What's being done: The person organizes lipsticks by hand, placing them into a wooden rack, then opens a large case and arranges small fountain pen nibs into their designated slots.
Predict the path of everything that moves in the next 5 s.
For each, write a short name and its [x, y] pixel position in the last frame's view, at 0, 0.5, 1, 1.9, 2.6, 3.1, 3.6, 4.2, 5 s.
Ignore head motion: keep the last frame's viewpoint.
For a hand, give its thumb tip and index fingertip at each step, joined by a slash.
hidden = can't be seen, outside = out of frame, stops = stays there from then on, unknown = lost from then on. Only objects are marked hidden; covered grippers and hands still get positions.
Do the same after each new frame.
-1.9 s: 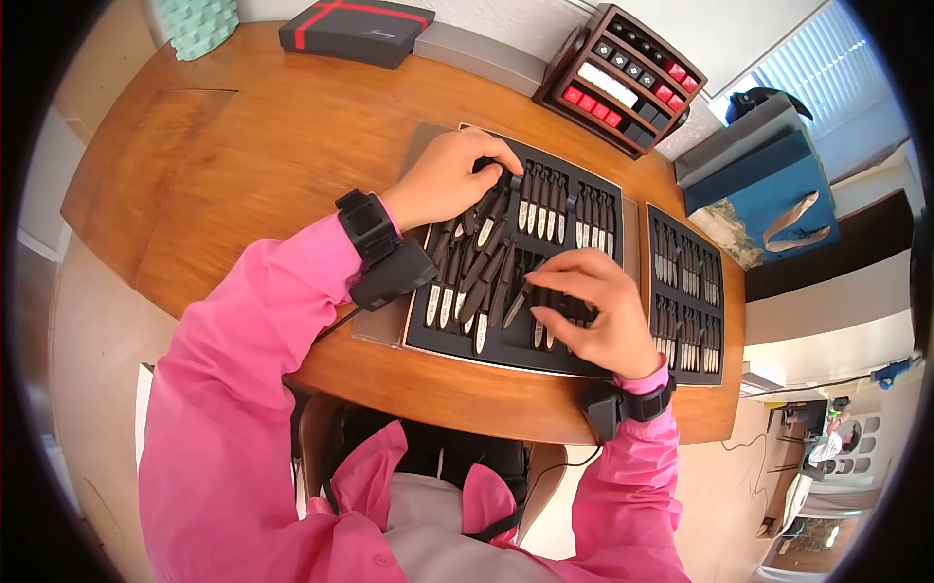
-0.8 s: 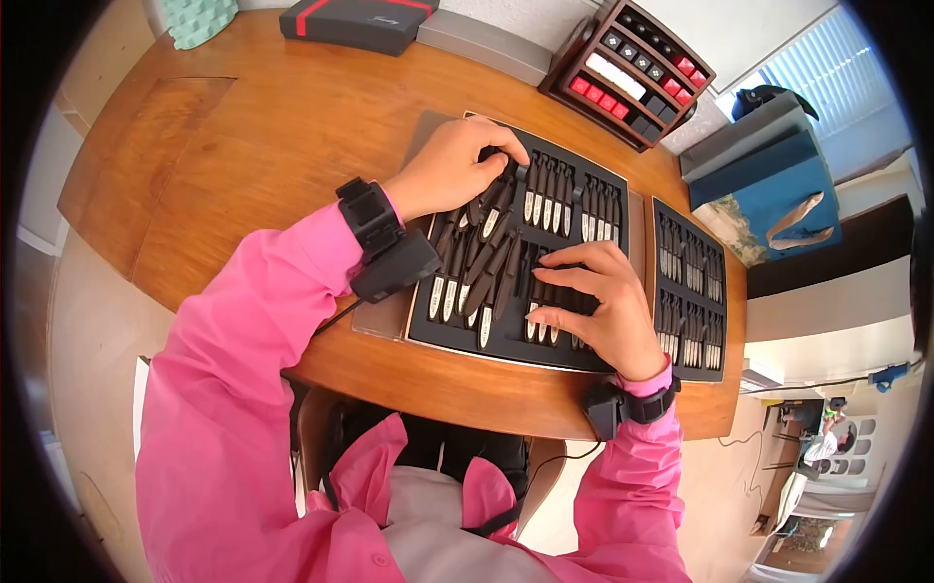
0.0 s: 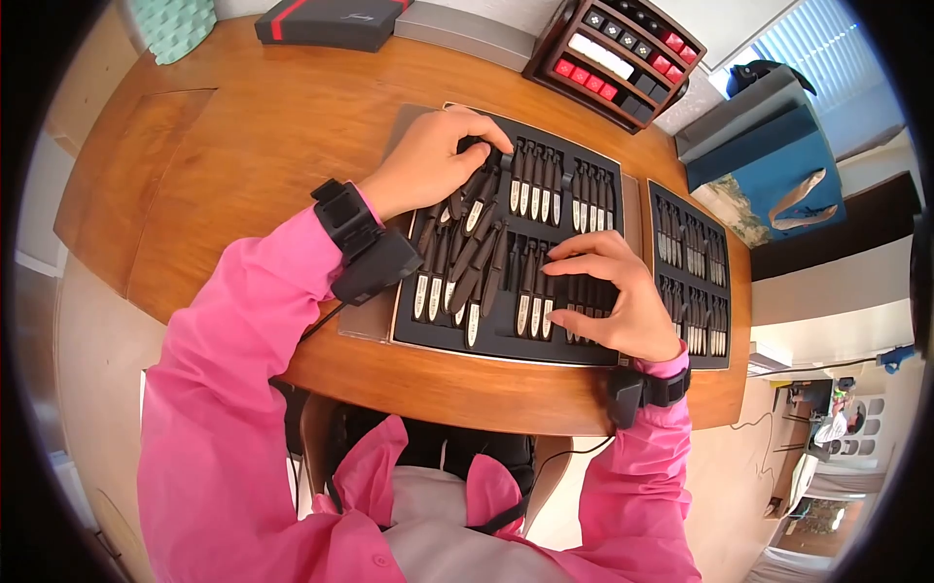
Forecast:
dark pen nib with silver tip: [493, 274] [493, 274] [493, 274] [547, 275] [515, 296] stops
right hand: [560, 315]/[554, 267] [560, 309]/[551, 276] [547, 297]/[532, 276] [569, 285]/[562, 276] [530, 300]/[534, 275] [521, 315]/[528, 270] [531, 312]/[535, 268] [534, 309]/[535, 295] [544, 272]/[546, 255]

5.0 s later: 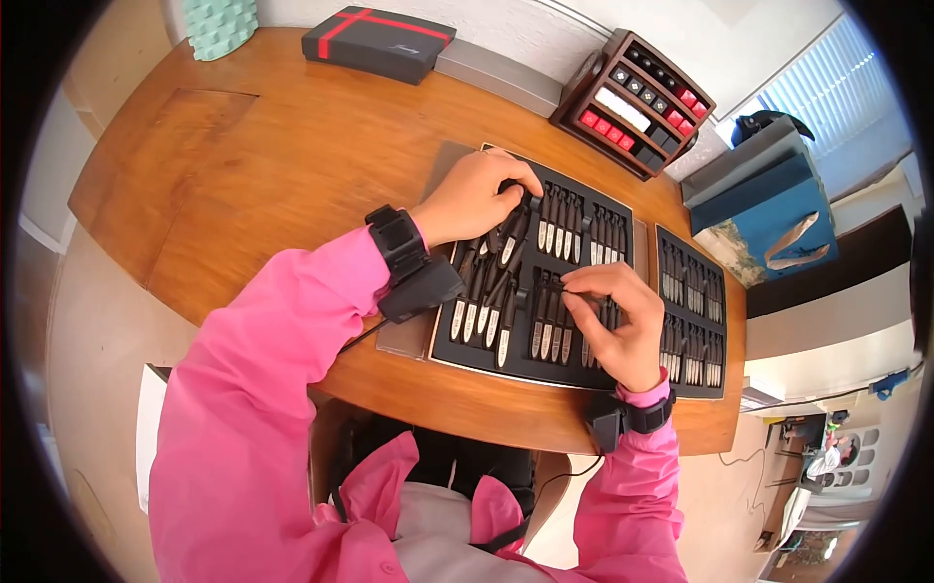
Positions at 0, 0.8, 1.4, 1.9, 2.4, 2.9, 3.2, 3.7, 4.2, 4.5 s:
left hand: [517, 192]/[535, 191] [518, 191]/[535, 192] [516, 191]/[534, 192] [516, 192]/[533, 191] [490, 144]/[502, 143] [495, 161]/[503, 152] [503, 173]/[511, 159] [507, 163]/[514, 155] [510, 174]/[519, 162] [512, 177]/[521, 162]
right hand: [568, 303]/[572, 288] [556, 322]/[542, 315] [534, 336]/[540, 296] [537, 343]/[538, 300] [524, 388]/[557, 271] [516, 387]/[552, 278] [510, 384]/[546, 276] [504, 247]/[511, 194] [514, 267]/[506, 221] [521, 284]/[508, 236]

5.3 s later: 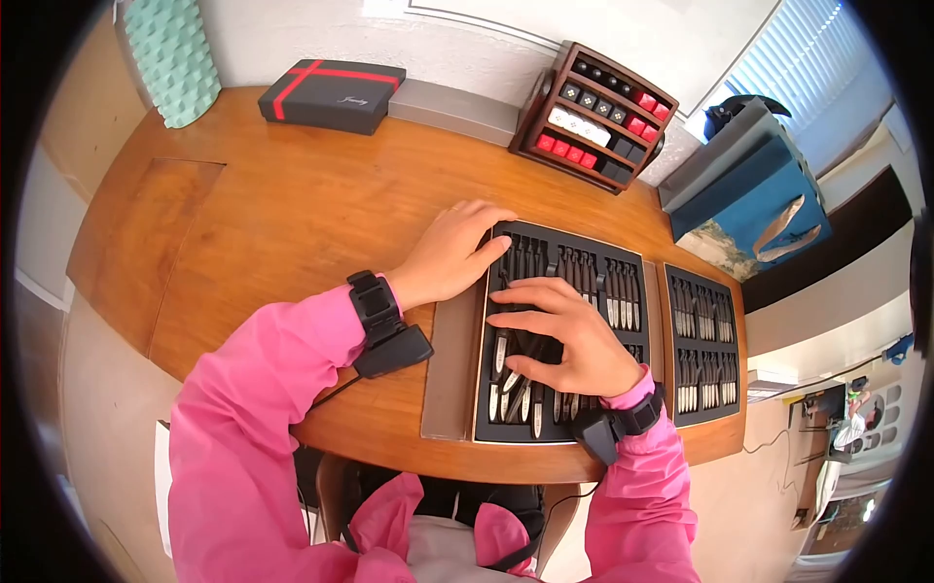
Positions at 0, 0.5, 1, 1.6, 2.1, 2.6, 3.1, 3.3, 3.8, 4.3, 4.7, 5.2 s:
dark pen nib with silver tip: hidden hidden [564, 334] [561, 294] [565, 280] [568, 290] [570, 290] stops
dark pen nib with silver tip: hidden [526, 354] [565, 373] stops
right hand: [518, 359]/[501, 320] [549, 355]/[542, 340] [549, 351]/[538, 329] [567, 334]/[573, 308] [573, 302]/[572, 293] [574, 302]/[572, 293] [574, 303]/[572, 295] [570, 306]/[568, 296] [575, 316]/[577, 279] [576, 315]/[575, 283] [628, 355]/[613, 326] [624, 361]/[614, 351]

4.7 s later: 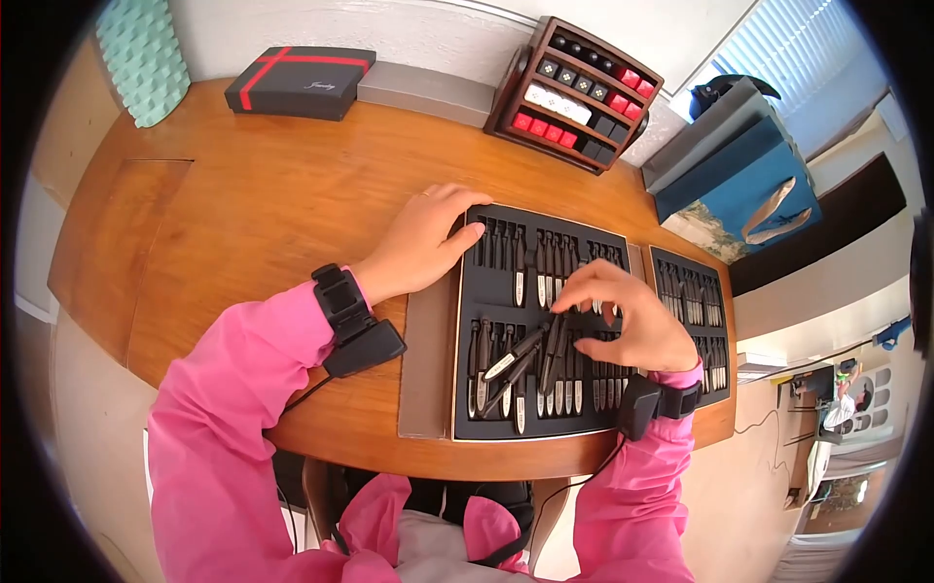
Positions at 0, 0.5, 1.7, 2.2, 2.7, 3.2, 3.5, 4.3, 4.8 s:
dark pen nib with silver tip: [553, 357] [555, 355] [513, 263] [511, 265] [512, 265] [512, 273] stops
dark pen nib with silver tip: hidden hidden [539, 368] [539, 368] [539, 368] [539, 368] [539, 368] [560, 280] [516, 270]
right hand: [585, 337]/[565, 302] [582, 343]/[568, 331] [513, 245]/[501, 229] [530, 274]/[524, 239] [516, 299]/[514, 254] [524, 295]/[515, 250] [576, 319]/[559, 293] [588, 282]/[581, 265] [534, 246]/[520, 246]

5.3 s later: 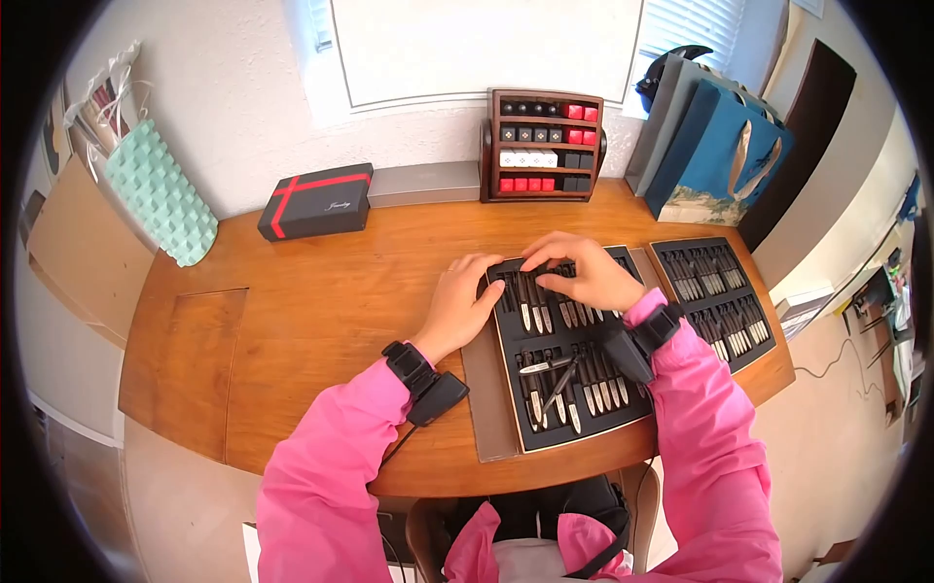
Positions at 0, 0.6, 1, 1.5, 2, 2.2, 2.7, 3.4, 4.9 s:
dark pen nib with silver tip: [546, 366] [546, 366] [546, 366] [546, 366] [546, 366] [554, 364] [537, 303] [519, 298] [522, 309]
left hand: [499, 284]/[496, 259] [502, 295]/[520, 281] [512, 304]/[523, 287] [516, 302]/[529, 291] [513, 297]/[523, 291] [550, 347]/[552, 331] [540, 320]/[553, 293] [524, 287]/[519, 254] [508, 298]/[514, 291]
right hand: [540, 288]/[527, 273] [554, 341]/[532, 309] [553, 340]/[534, 304] [560, 332]/[547, 302] [559, 331]/[551, 308] [566, 324]/[560, 313] [571, 294]/[562, 280] [555, 343]/[538, 324] [554, 351]/[535, 325]

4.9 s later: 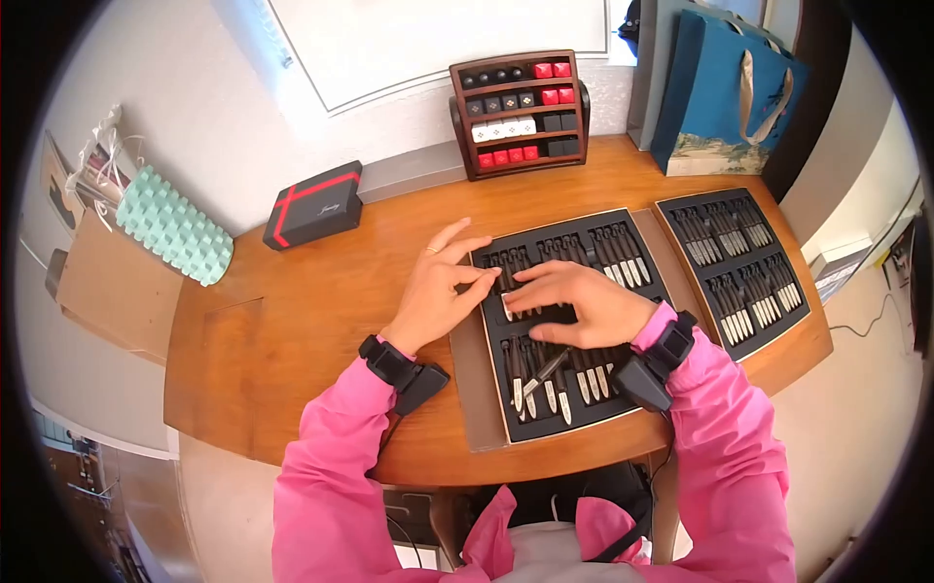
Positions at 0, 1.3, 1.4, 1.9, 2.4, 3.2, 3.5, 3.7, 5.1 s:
dark pen nib with silver tip: [544, 375] [488, 267] [473, 259] [489, 283] [491, 286] [494, 293] stops
dark pen nib with silver tip: hidden [517, 354] [517, 354] [517, 354] [517, 354] [517, 351] [525, 288] [537, 285] [537, 294]
left hand: [489, 281]/[497, 273] [494, 263]/[488, 217] [476, 249]/[464, 209] [494, 279]/[486, 252] [487, 279]/[486, 277] [475, 269]/[483, 267] [483, 295]/[490, 281] [539, 402]/[564, 395] [552, 406]/[561, 396]
right hand: [540, 335]/[517, 309] [545, 305]/[529, 291] [542, 314]/[522, 296] [539, 344]/[510, 321] [537, 350]/[502, 317] [538, 356]/[541, 341] [552, 306]/[554, 295] [554, 302]/[556, 290] [552, 312]/[554, 299]

